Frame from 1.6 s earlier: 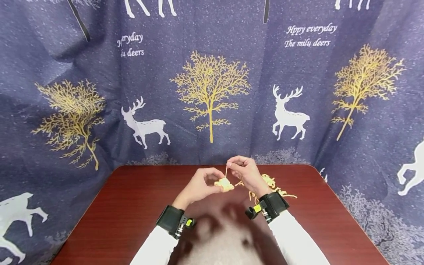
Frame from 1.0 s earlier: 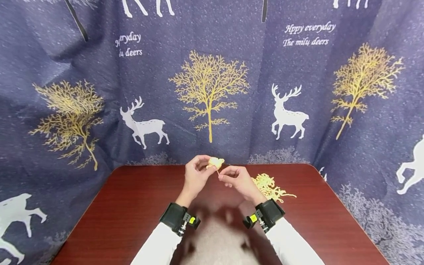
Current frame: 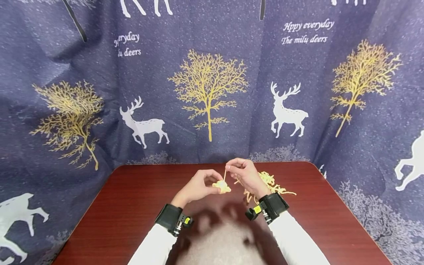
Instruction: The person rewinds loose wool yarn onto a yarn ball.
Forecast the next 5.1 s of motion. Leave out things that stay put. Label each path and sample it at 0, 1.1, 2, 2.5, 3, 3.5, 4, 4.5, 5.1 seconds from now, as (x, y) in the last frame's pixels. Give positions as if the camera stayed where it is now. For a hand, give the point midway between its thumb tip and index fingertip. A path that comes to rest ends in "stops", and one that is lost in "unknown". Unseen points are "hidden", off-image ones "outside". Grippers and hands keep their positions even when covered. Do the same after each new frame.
small yellow yarn ball: (222, 186) (218, 175) (220, 176) (214, 163) (213, 168) (221, 179) (219, 168) (212, 158) (221, 177)
left hand: (222, 187) (216, 173) (218, 171) (212, 164) (213, 168) (220, 181) (216, 171) (211, 161) (219, 178)
right hand: (226, 167) (225, 158) (219, 169) (218, 178) (219, 176) (224, 167) (220, 171) (218, 174) (223, 156)

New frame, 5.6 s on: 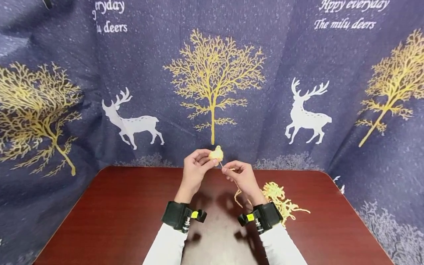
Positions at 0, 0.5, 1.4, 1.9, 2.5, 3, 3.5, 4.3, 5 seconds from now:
small yellow yarn ball: (217, 155) (218, 160) (222, 186) (221, 168) (211, 158) (226, 190) (220, 166) (215, 171) (229, 186)
left hand: (215, 158) (216, 162) (221, 187) (217, 170) (209, 161) (224, 191) (217, 170) (214, 172) (225, 187)
right hand: (222, 170) (224, 173) (226, 171) (225, 170) (218, 178) (230, 167) (222, 170) (221, 173) (230, 164)

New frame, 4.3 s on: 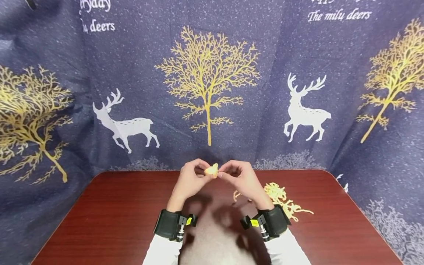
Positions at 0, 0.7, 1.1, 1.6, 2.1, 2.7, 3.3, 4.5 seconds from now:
small yellow yarn ball: (212, 172) (226, 187) (211, 158) (211, 168) (224, 190) (212, 163) (212, 167) (213, 160)
left hand: (211, 173) (222, 188) (208, 162) (211, 171) (222, 192) (207, 166) (210, 170) (209, 164)
right hand: (218, 174) (226, 165) (215, 176) (216, 176) (228, 169) (222, 173) (219, 175) (219, 175)

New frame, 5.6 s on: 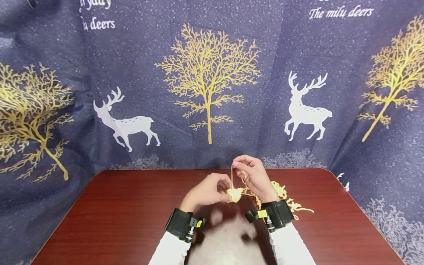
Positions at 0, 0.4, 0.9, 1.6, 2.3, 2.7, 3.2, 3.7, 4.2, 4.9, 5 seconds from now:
small yellow yarn ball: (234, 194) (234, 173) (216, 161) (226, 182) (216, 158) (218, 171) (230, 182) (218, 159) (212, 155) stops
left hand: (231, 196) (230, 176) (213, 164) (223, 183) (212, 161) (218, 173) (226, 184) (213, 162) (208, 159) stops
right hand: (234, 163) (225, 171) (217, 176) (228, 161) (217, 171) (219, 169) (226, 163) (220, 169) (217, 171) stops

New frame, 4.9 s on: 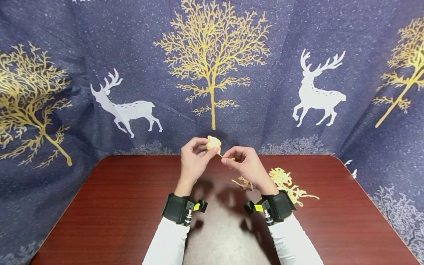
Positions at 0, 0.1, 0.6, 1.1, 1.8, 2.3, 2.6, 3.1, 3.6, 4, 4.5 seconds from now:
small yellow yarn ball: (213, 144) (214, 145) (225, 154) (229, 163) (234, 170) (219, 142) (219, 145) (231, 167) (227, 155) (218, 144) (227, 164)
left hand: (213, 146) (214, 147) (224, 156) (228, 166) (233, 172) (217, 145) (218, 148) (230, 168) (224, 157) (216, 147) (227, 165)
right hand: (222, 160) (222, 160) (228, 154) (233, 151) (233, 151) (224, 157) (223, 159) (233, 153) (231, 154) (226, 159) (228, 159)

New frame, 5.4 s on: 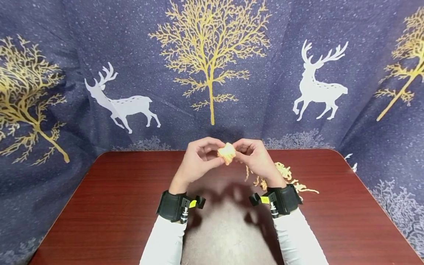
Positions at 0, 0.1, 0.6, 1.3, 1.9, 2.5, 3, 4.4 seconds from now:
small yellow yarn ball: (227, 153) (224, 148) (224, 145) (221, 143) (231, 169) (214, 140) (175, 127) (214, 137)
left hand: (224, 154) (221, 149) (222, 149) (220, 147) (229, 171) (213, 142) (176, 126) (212, 139)
right hand: (230, 153) (228, 153) (228, 152) (226, 156) (233, 152) (230, 154) (274, 154) (221, 146)

